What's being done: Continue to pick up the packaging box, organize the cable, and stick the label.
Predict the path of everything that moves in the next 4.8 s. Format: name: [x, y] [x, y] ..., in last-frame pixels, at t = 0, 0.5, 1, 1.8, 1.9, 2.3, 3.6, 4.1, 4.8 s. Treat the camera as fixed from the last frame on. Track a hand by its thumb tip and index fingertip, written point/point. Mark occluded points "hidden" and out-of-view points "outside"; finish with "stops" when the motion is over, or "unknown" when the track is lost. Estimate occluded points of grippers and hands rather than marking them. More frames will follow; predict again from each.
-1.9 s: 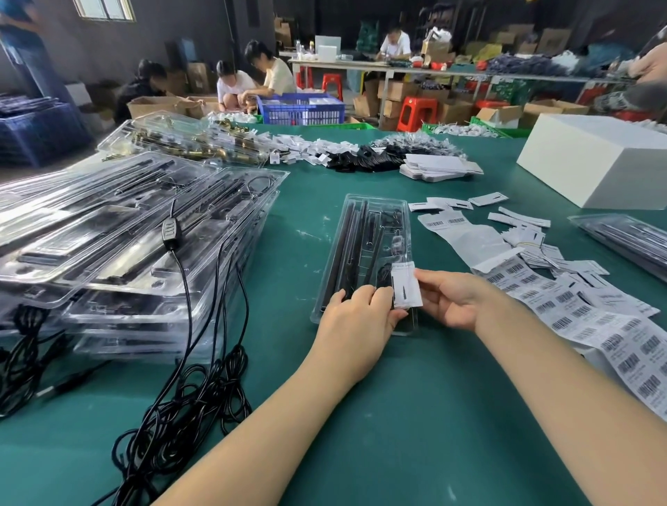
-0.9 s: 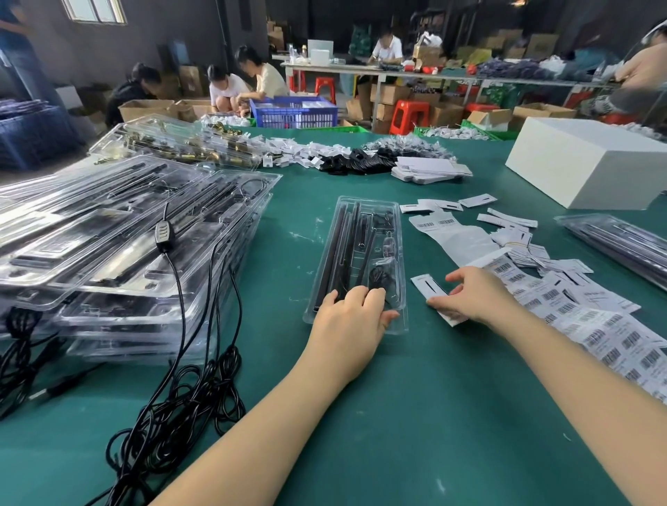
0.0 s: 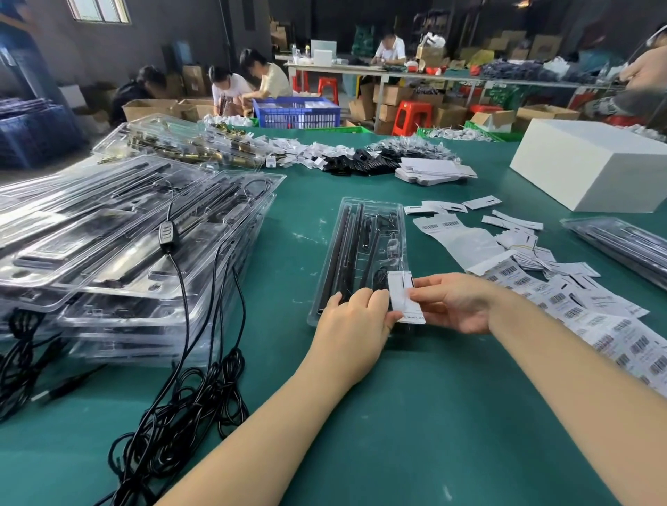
clear blister pack with black lamp: [364, 260] [364, 261] [363, 260] [362, 260] [362, 261] [362, 261] [361, 260] [362, 261] [377, 260]
white product insert card: [404, 296] [401, 289] [412, 303] [391, 282] [391, 282] [390, 280] [387, 283] [387, 285] [404, 286]
left hand: [389, 308]/[375, 311] [394, 306]/[378, 305] [391, 307]/[377, 303] [403, 322]/[380, 302] [397, 320]/[381, 301] [393, 319]/[379, 304] [401, 323]/[380, 298] [399, 326]/[385, 294] [412, 326]/[399, 298]
right hand: [403, 296]/[397, 290] [405, 286]/[391, 278] [405, 301]/[387, 295] [394, 277]/[380, 279] [393, 279]/[384, 282] [390, 281]/[382, 271] [401, 294]/[402, 278] [405, 289]/[395, 279] [416, 284]/[402, 302]

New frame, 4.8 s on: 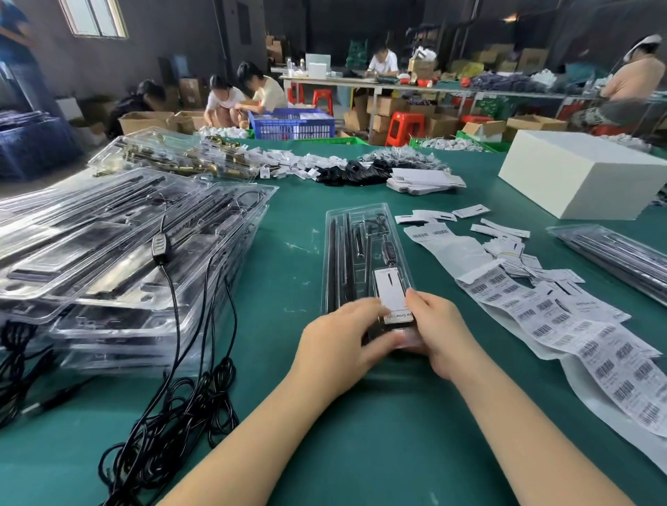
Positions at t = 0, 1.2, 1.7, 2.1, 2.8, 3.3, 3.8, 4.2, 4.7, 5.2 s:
clear blister pack with black lamp: [367, 269] [338, 242] [336, 243] [392, 274] [405, 286] [409, 295] [424, 306] [421, 305] [428, 310] [398, 287]
white product insert card: [393, 294] [377, 272] [376, 272] [411, 320] [416, 333] [419, 342] [423, 362] [420, 359] [424, 369] [415, 329]
left hand: [400, 333]/[388, 306] [355, 292]/[337, 281] [353, 292]/[337, 281] [376, 323]/[368, 311] [381, 336]/[375, 323] [383, 341]/[380, 324] [387, 354]/[382, 334] [382, 352]/[381, 335] [385, 357]/[384, 338] [382, 330]/[378, 321]
right hand: [406, 292]/[392, 310] [388, 319]/[393, 317] [387, 317]/[394, 313] [432, 286]/[425, 294] [447, 278]/[431, 309] [445, 281]/[426, 299] [479, 278]/[457, 302] [486, 272]/[460, 286] [496, 276]/[482, 306] [429, 266]/[413, 288]

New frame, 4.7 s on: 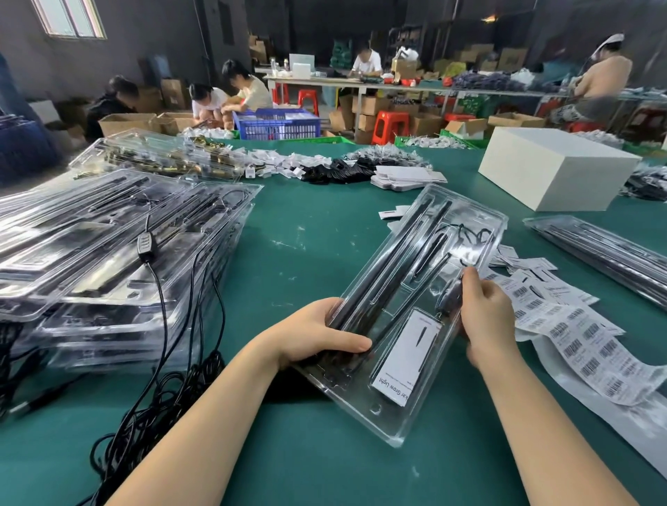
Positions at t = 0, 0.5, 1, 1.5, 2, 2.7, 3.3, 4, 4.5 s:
clear blister pack with black lamp: [410, 300] [381, 280] [374, 209] [354, 296] stops
white product insert card: [407, 357] [397, 318] [397, 316] [397, 314] [398, 313] [417, 302] [419, 294] [434, 294] [434, 294]
long strip of barcode labels: [529, 308] [529, 308] [529, 308] [529, 308] [529, 308] [515, 302] [479, 282] [510, 289] [512, 293]
left hand: [367, 344]/[367, 327] [364, 319]/[361, 312] [344, 299]/[345, 285] [357, 330]/[359, 298] [364, 314]/[366, 297] [368, 308]/[364, 301] [371, 296]/[365, 300] [424, 212]/[406, 210] [437, 222]/[433, 224]
right hand: [471, 264]/[460, 294] [409, 258]/[394, 280] [387, 188]/[389, 179] [366, 329]/[359, 289] [395, 313]/[393, 295] [518, 281]/[526, 272] [422, 226]/[446, 213] [447, 234]/[442, 225] [438, 233]/[437, 230]

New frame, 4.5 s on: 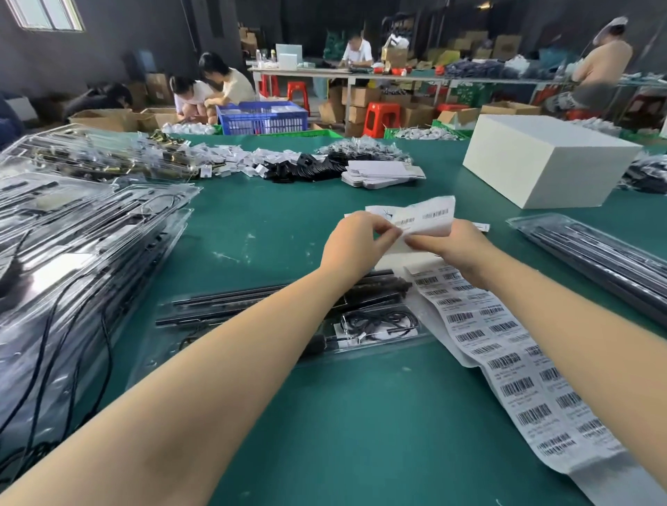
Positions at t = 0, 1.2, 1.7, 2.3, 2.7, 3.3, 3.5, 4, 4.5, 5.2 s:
clear blister pack with black lamp: [297, 321] [297, 321] [297, 321] [302, 312] [294, 313] [294, 313] [294, 313] [294, 313] [299, 311] [303, 308]
white product insert card: [375, 329] [375, 329] [375, 329] [400, 328] [375, 326] stops
long strip of barcode labels: [479, 323] [440, 321] [471, 332] stops
small barcode sticker: [394, 236] [292, 195] [256, 252] [291, 277] [255, 297] [238, 306] [234, 320] [232, 329] [237, 329] [226, 325]
left hand: [398, 228]/[396, 231] [281, 193]/[287, 199] [259, 274]/[261, 273] [255, 339]/[257, 307] [219, 295]/[221, 301] [218, 299]/[219, 309] [214, 312]/[213, 322] [213, 321]/[203, 321] [205, 336]/[223, 326] [248, 339]/[256, 297]
right hand: [400, 242]/[400, 237] [384, 191]/[398, 187] [270, 254]/[272, 273] [313, 276]/[306, 285] [274, 289]/[274, 299] [261, 296]/[257, 312] [254, 304]/[257, 318] [250, 321]/[256, 319] [263, 346]/[249, 314] [392, 319]/[423, 302]

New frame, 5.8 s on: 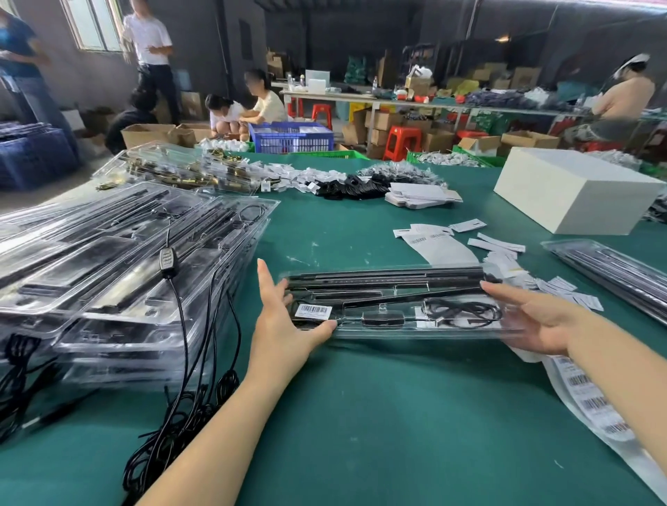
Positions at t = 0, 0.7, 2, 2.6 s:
clear blister pack with black lamp: [394, 300] [345, 296] hidden [635, 267]
white product insert card: [453, 315] [389, 307] hidden hidden
left hand: [336, 322]/[261, 259] [299, 277]/[343, 297] unknown
right hand: [476, 290]/[472, 294] [402, 342]/[359, 331] unknown

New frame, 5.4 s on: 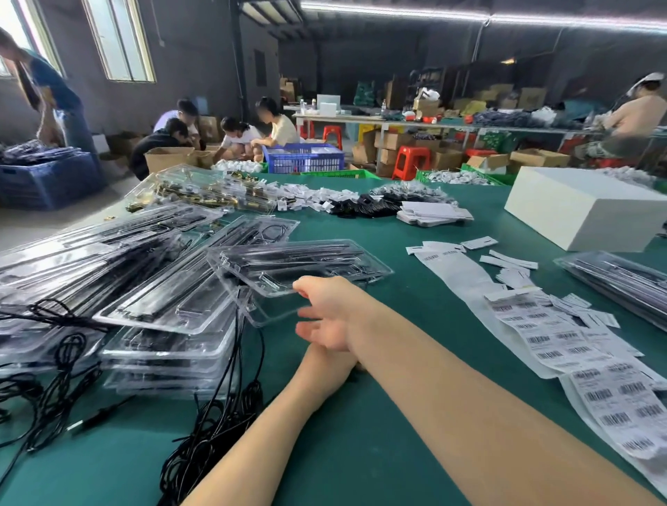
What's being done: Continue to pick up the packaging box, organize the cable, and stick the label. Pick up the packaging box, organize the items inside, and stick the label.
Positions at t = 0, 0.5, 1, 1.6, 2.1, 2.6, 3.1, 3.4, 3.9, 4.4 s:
clear blister pack with black lamp and loose cable: [300, 271] [309, 271] [367, 290] [381, 316] [389, 333] [393, 339] [391, 342] [389, 339] [395, 344] [398, 341]
right hand: [290, 286]/[294, 291] [316, 285]/[311, 289] [409, 336]/[388, 318] [435, 326]/[421, 319] [413, 353]/[412, 318] [411, 381]/[390, 337] [418, 379]/[392, 333] [415, 369]/[408, 325] [437, 339]/[447, 322] [469, 325]/[482, 309]

